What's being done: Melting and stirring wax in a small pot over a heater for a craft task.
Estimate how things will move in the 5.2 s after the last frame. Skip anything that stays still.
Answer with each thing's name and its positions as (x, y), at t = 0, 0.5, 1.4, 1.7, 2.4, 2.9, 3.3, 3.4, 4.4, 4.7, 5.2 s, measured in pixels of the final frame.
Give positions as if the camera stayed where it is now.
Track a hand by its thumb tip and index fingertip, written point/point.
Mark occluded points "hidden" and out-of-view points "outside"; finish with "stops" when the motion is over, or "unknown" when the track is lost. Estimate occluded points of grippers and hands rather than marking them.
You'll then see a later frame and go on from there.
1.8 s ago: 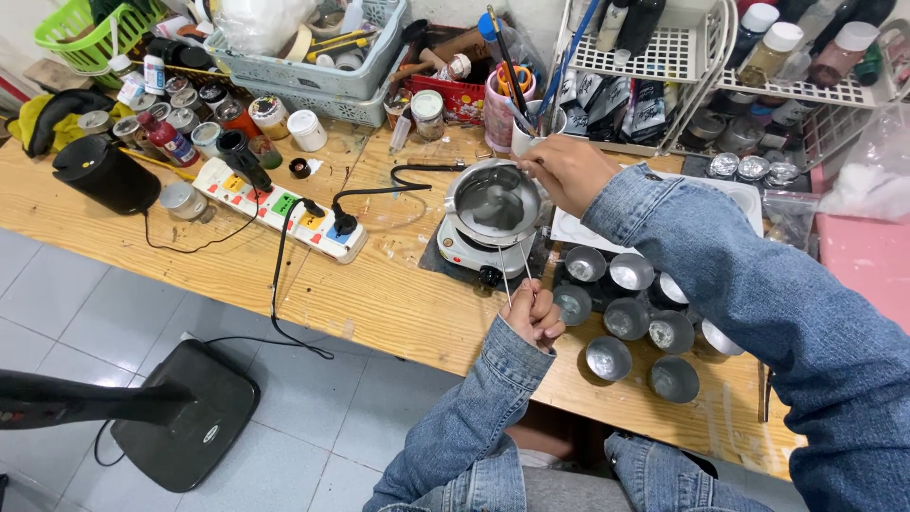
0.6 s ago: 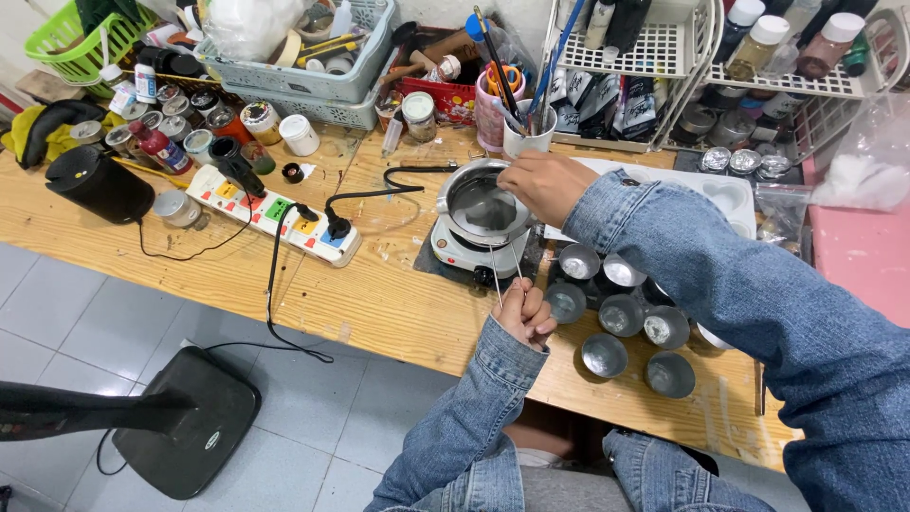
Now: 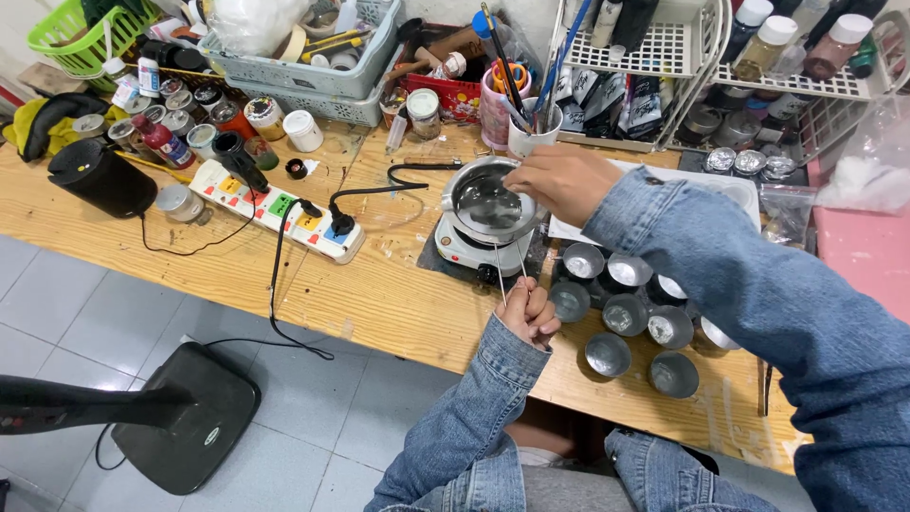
metal spoon: (493, 191) (495, 184) (506, 183) (500, 198) (509, 183) (503, 189) (507, 190) (509, 191) (524, 179) (507, 177) (491, 203)
left hand: (525, 280)/(532, 290) (522, 279)/(529, 291) (516, 281)/(524, 293) (514, 281)/(522, 292) (510, 280)/(518, 292) (512, 280)/(517, 293) (512, 281)/(517, 293) (511, 281)/(519, 292) (421, 260)/(430, 261) (379, 221)/(391, 224) (405, 201)/(402, 199)
right hand: (520, 192)/(513, 182) (512, 198)/(514, 188) (526, 201)/(522, 190) (510, 208)/(521, 200) (522, 186)/(529, 183) (510, 201)/(522, 198) (514, 199)/(525, 195) (515, 201)/(525, 197) (546, 182)/(540, 170) (534, 190)/(523, 178) (521, 204)/(496, 200)

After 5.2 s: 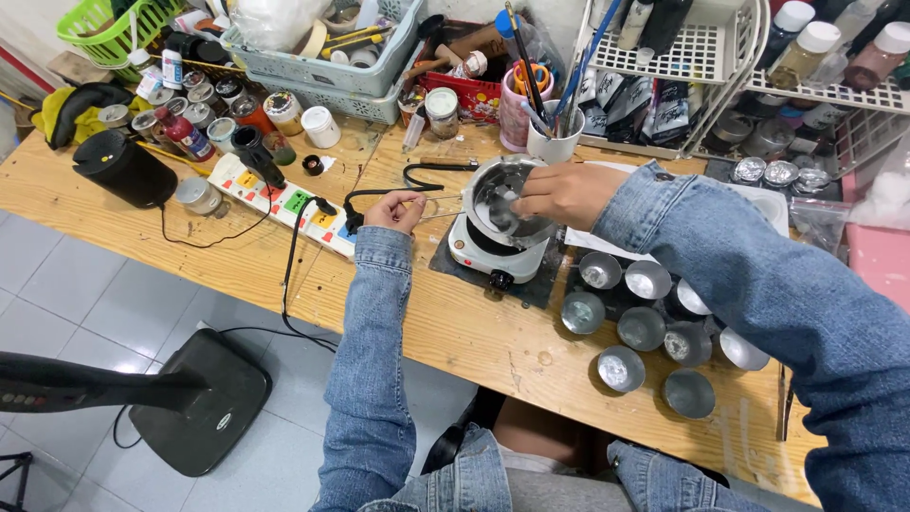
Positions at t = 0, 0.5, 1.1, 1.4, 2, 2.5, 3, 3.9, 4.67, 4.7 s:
metal spoon: (512, 208) (523, 215) (511, 204) (512, 218) (525, 214) (530, 224) (541, 175) (544, 192) (560, 201) (560, 207)
left hand: (424, 202)/(421, 200) (424, 201)/(421, 201) (423, 203)/(420, 202) (422, 205)/(419, 205) (424, 219)/(421, 221) (420, 227)/(416, 227) (440, 266)/(441, 265) (531, 291)/(554, 303) (525, 283)/(536, 305) (526, 283)/(536, 305)
right hand: (543, 210)/(518, 205) (560, 224)/(532, 222) (525, 206)/(517, 196) (519, 220)/(517, 211) (543, 206)/(533, 202) (539, 226)/(536, 219) (569, 187)/(554, 176) (582, 196)/(545, 191) (580, 217)/(575, 205) (580, 218)/(575, 207)

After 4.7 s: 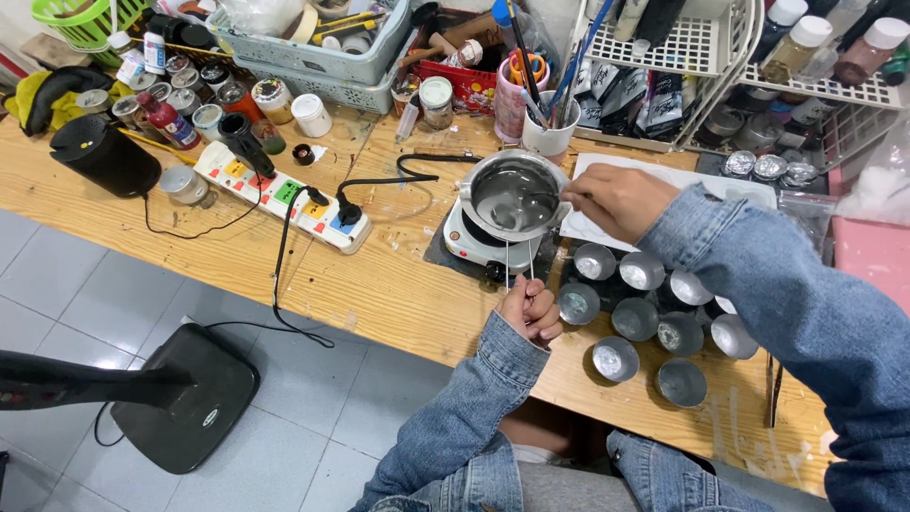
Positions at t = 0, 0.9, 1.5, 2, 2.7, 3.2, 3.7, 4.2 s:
metal spoon: (555, 196) (526, 173) (543, 195) (537, 176) (549, 173) (552, 181) (506, 163) (523, 212)
left hand: (519, 273)/(529, 295) (487, 283)/(500, 286) (503, 281)/(515, 285) (530, 282)/(548, 281) (478, 270)/(516, 290) (431, 253)/(454, 249) (407, 221)/(424, 221) (403, 226)/(421, 227)
right hand: (574, 207)/(569, 196) (555, 171)/(530, 169) (571, 195)/(568, 185) (560, 172)/(549, 167) (578, 177)/(566, 164) (563, 161)/(566, 156) (515, 151)/(510, 145) (551, 212)/(529, 211)

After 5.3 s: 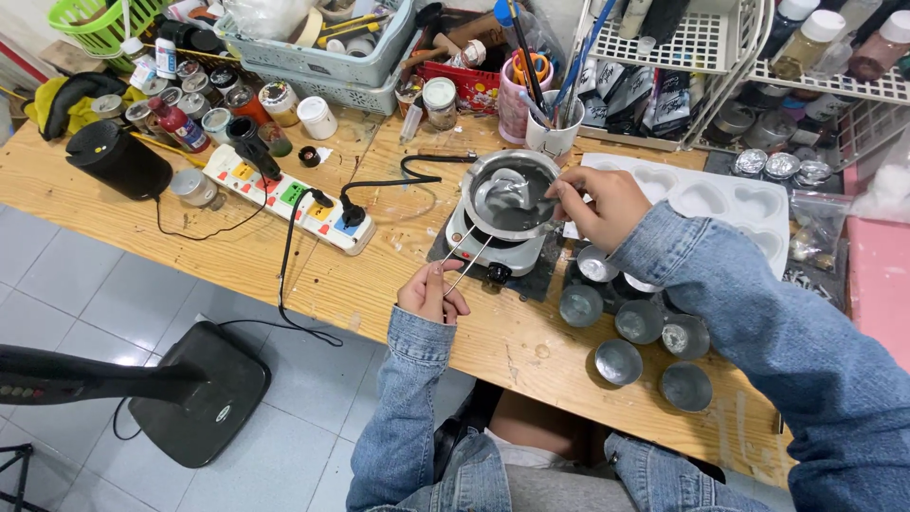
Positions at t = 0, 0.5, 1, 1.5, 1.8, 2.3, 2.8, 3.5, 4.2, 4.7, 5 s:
metal spoon: (545, 201) (543, 194) (557, 196) (554, 191) (562, 176) (562, 200) (558, 169) (549, 193) (541, 185) (556, 189) (535, 219)
left hand: (436, 265)/(461, 265) (439, 269)/(462, 267) (443, 272)/(465, 268) (444, 273)/(464, 270) (445, 274)/(465, 271) (446, 274)/(466, 271) (446, 274)/(465, 271) (456, 283)/(470, 277) (460, 288)/(472, 277) (464, 289)/(474, 277) (462, 293)/(472, 286)
right hand: (561, 189)/(554, 195) (565, 199)/(562, 190) (576, 193)/(571, 191) (602, 174)/(591, 178) (595, 184)/(587, 177) (594, 182)/(585, 185) (595, 175)/(588, 167) (591, 174)/(579, 177) (563, 207)/(553, 193) (585, 185)/(573, 185) (570, 234)/(552, 217)

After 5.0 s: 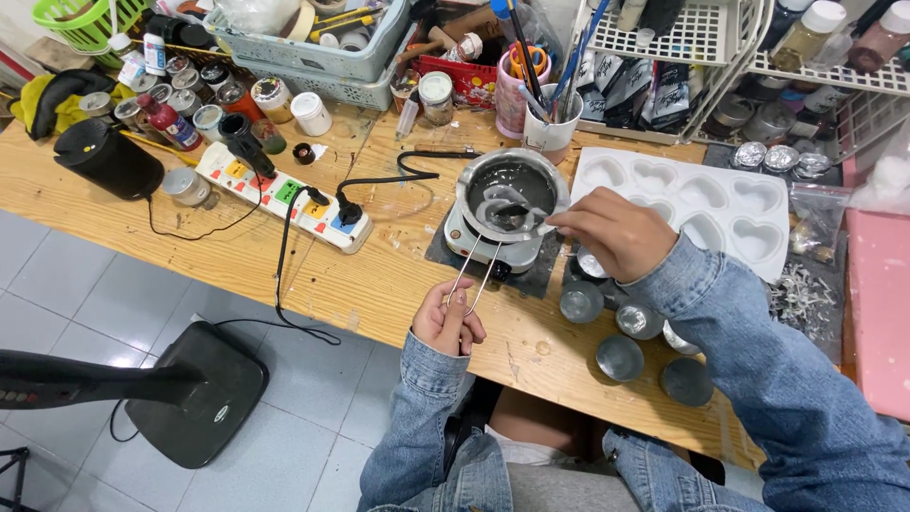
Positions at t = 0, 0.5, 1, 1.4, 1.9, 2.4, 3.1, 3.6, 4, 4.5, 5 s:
metal spoon: (535, 216) (541, 193) (528, 217) (525, 221) (536, 226) (536, 226) (536, 226) (537, 218) (517, 227) (547, 195) (554, 201)
left hand: (461, 292)/(472, 284) (457, 274)/(496, 272) (448, 286)/(485, 285) (447, 287)/(484, 285) (446, 287)/(482, 286) (443, 291)/(478, 291) (447, 290)/(483, 291) (457, 295)/(491, 295) (461, 295)/(496, 295) stops
right hand: (570, 232)/(552, 214) (570, 222)/(552, 204) (574, 251)/(540, 233) (572, 258)/(541, 235) (576, 270)/(557, 229) (574, 153)/(544, 118) (589, 244)/(587, 207) (566, 244)/(555, 224) (550, 244)/(532, 228) (569, 217)/(565, 200) (607, 183)/(589, 186)

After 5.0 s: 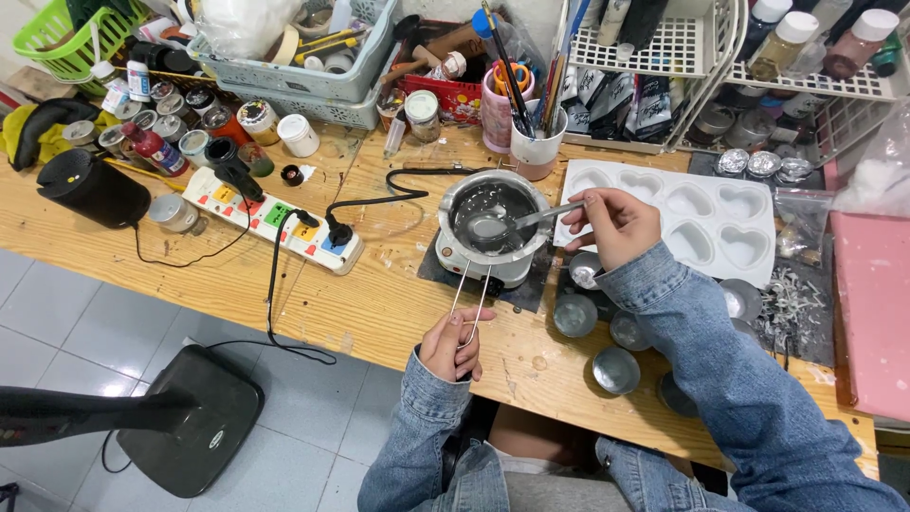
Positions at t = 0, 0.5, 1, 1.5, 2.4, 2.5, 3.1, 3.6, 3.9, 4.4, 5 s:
metal spoon: (540, 216) (539, 213) (537, 223) (529, 232) (546, 224) (547, 222) (527, 230) (540, 211) (537, 219) (534, 209) (544, 213)
left hand: (455, 311)/(490, 316) (456, 311)/(490, 317) (454, 313)/(486, 324) (451, 311)/(484, 327) stops
right hand: (591, 198)/(574, 200) (568, 227)/(560, 212) (580, 211)/(566, 211) (565, 258)/(545, 238) (572, 213)/(560, 209) (575, 211)/(563, 207) (557, 239)/(538, 225) (562, 213)/(555, 205) (580, 196)/(564, 201) (558, 227)/(549, 213) (591, 195)/(573, 197)

